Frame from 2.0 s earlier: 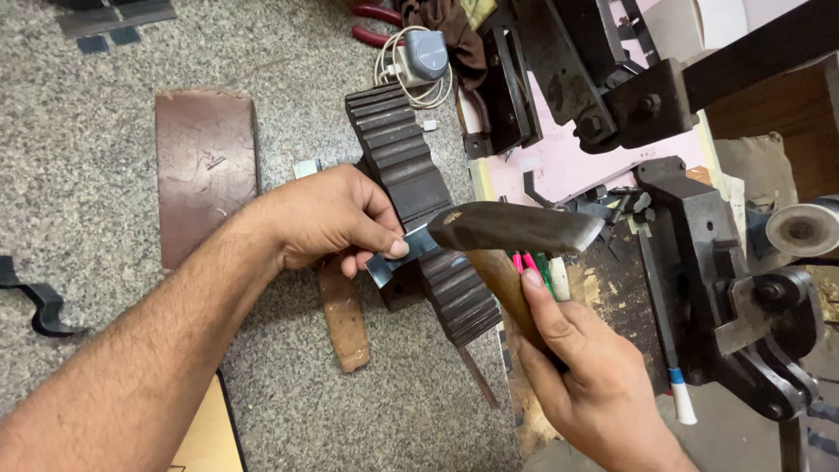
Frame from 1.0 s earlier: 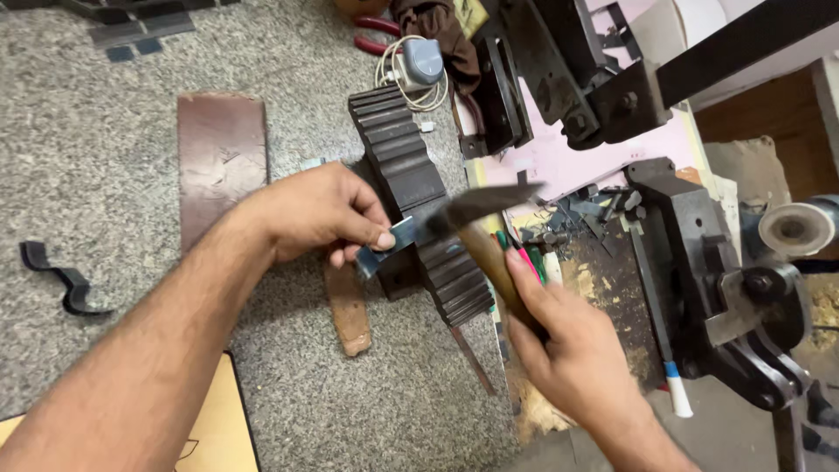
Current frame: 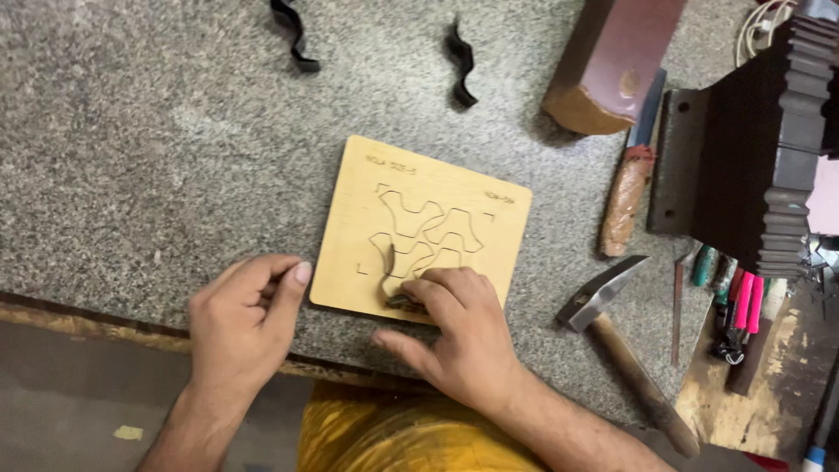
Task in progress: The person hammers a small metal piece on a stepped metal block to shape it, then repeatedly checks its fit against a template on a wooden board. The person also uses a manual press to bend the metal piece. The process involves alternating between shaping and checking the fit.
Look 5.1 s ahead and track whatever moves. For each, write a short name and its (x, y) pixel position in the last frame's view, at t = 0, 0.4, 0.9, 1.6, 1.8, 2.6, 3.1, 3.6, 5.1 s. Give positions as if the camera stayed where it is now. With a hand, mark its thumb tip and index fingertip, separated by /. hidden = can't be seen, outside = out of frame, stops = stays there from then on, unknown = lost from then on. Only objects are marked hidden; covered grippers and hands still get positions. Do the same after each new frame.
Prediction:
bent steel strip: (392, 286) (380, 256) (376, 255) (376, 255) (374, 254) (375, 255) (376, 253) (385, 261) outside
left hand: (303, 268)/(299, 257) (288, 263)/(283, 257) (284, 262)/(280, 254) (292, 264)/(286, 253) (292, 263)/(286, 253) (296, 264)/(292, 254) (299, 264)/(293, 254) (324, 254)/(319, 233) outside
right hand: (390, 338)/(412, 289) (416, 274)/(390, 261) (418, 275)/(385, 246) (413, 268)/(383, 242) (406, 265)/(381, 241) (399, 264)/(384, 241) (405, 268)/(388, 239) (416, 281)/(400, 251) outside

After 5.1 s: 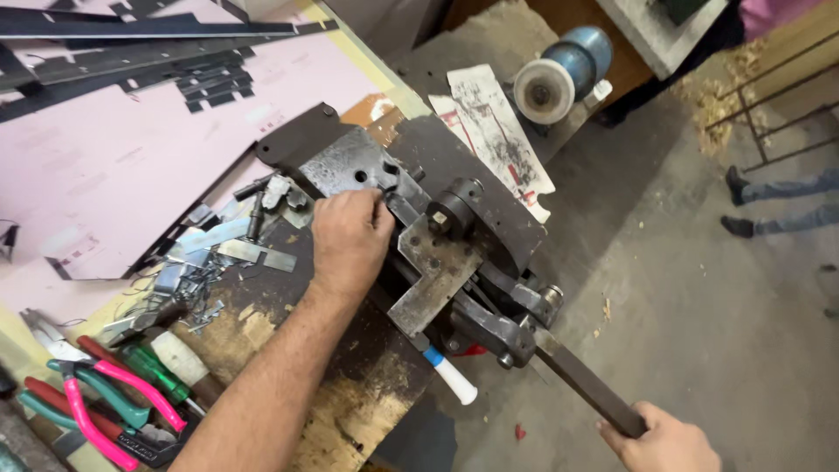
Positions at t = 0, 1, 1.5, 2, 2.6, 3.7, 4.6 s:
bent steel strip: (387, 195) (379, 185) (373, 185) (380, 190) (379, 185) outside outside
metal lever handle of the manual press: (613, 409) (613, 419) (606, 414) (604, 419) (589, 395) hidden hidden
left hand: (383, 206)/(376, 200) (377, 206)/(375, 191) (374, 206)/(372, 190) (378, 207)/(374, 195) (380, 196)/(377, 186) outside outside
right hand: (601, 426)/(625, 420) (598, 417)/(611, 411) (593, 414)/(601, 406) (597, 419)/(603, 408) (586, 419)/(597, 403) outside outside

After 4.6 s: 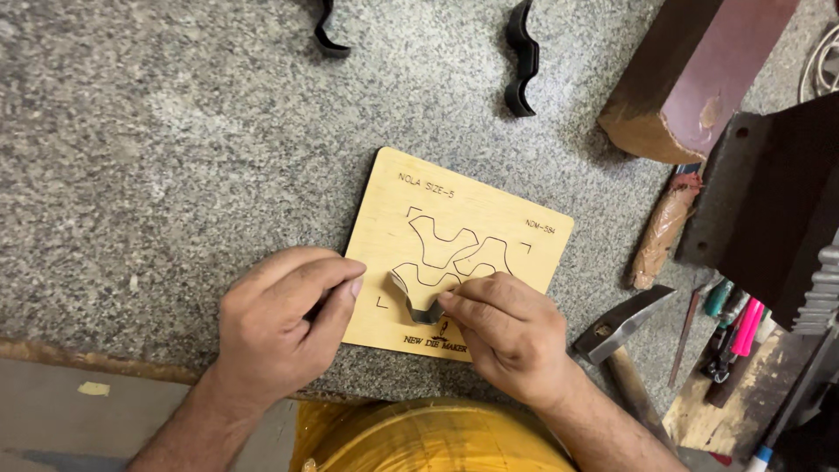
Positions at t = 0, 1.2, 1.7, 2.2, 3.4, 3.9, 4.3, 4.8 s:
bent steel strip: (419, 313) (421, 312) (414, 311) (423, 307) (433, 311) (610, 362) (828, 407) outside
left hand: (352, 277)/(352, 264) (367, 279)/(367, 266) (362, 287)/(372, 270) (374, 307)/(399, 279) (394, 308)/(412, 287) (562, 391)/(579, 375) (797, 428)/(819, 420) outside
right hand: (461, 313)/(444, 297) (458, 310)/(444, 297) (451, 310)/(437, 297) (463, 310)/(443, 293) (460, 312)/(449, 298) (643, 367)/(676, 343) outside outside

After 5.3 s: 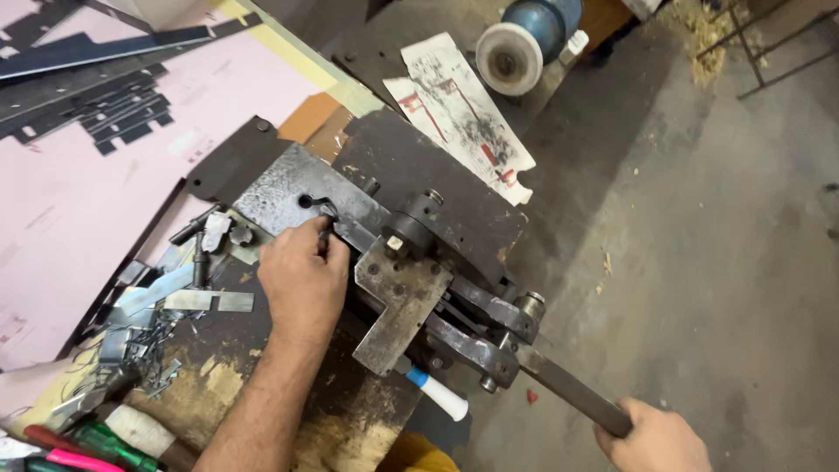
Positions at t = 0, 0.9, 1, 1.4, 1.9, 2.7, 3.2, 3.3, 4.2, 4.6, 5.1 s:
bent steel strip: (326, 223) (332, 213) (334, 218) (332, 218) (326, 209) (289, 303) outside outside outside outside outside
left hand: (333, 236)/(325, 224) (338, 226)/(333, 213) (336, 230)/(330, 218) (333, 231)/(328, 218) (319, 229)/(324, 215) (280, 324)/(275, 314) outside outside outside outside outside
right hand: (598, 433)/(612, 418) (600, 416)/(605, 403) (599, 421)/(604, 407) (593, 421)/(598, 407) (594, 421)/(598, 405) (550, 384)/(558, 343) outside outside outside outside outside

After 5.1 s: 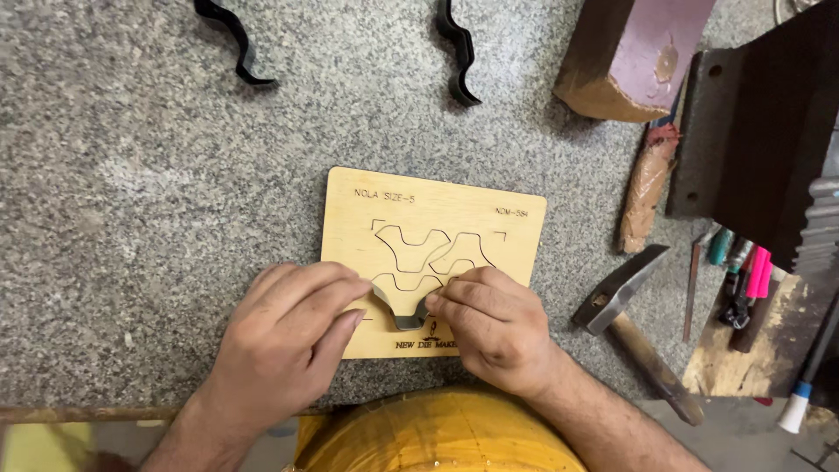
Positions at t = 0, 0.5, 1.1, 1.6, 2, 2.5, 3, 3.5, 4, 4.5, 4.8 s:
bent steel strip: (406, 320) (411, 329) (614, 370) (801, 286) (798, 260) (795, 260) (790, 266) (791, 260) stops
wooden-handled hammer: (637, 349) (637, 349) (637, 349) (599, 379) (722, 388) (719, 434) (709, 408) (701, 390) (751, 417) (720, 413) (716, 387)
left hand: (357, 314)/(360, 284) (358, 326)/(370, 290) (632, 432)/(644, 375) (787, 309)/(810, 270) (777, 288)/(811, 238) (770, 285)/(812, 238) (770, 290)/(814, 240) (765, 289)/(810, 240) stops
right hand: (447, 306)/(429, 298) (454, 315)/(432, 306) (597, 382)/(611, 358) (637, 447)/(655, 423) (716, 439)/(706, 424) (710, 458)/(713, 437) (746, 452)/(713, 436) (745, 451)/(696, 460) (781, 457)/(713, 447) (769, 455)/(724, 443) (767, 454)/(738, 428)

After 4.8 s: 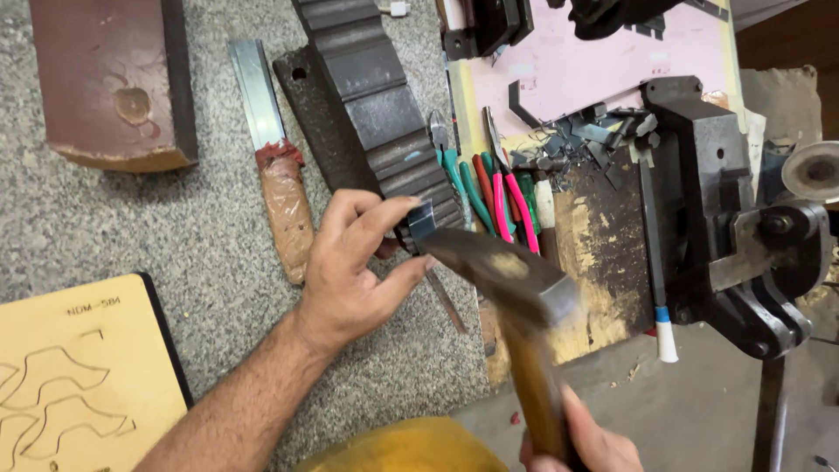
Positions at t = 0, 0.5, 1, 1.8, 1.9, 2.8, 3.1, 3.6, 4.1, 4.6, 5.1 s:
bent steel strip: (419, 223) (367, 314) outside outside outside outside outside outside outside outside (274, 407)
wooden-handled hammer: (528, 351) (502, 395) (417, 362) (417, 362) (417, 362) (417, 362) (417, 362) (417, 362) (417, 362) (417, 362) (414, 371)
left hand: (425, 265)/(411, 205) (371, 356)/(364, 287) outside/(191, 465) outside outside outside outside outside outside outside (287, 451)/(268, 380)
right hand: (575, 410)/(558, 387) (539, 423)/(553, 393) outside outside outside outside outside outside outside outside (404, 410)/(429, 368)

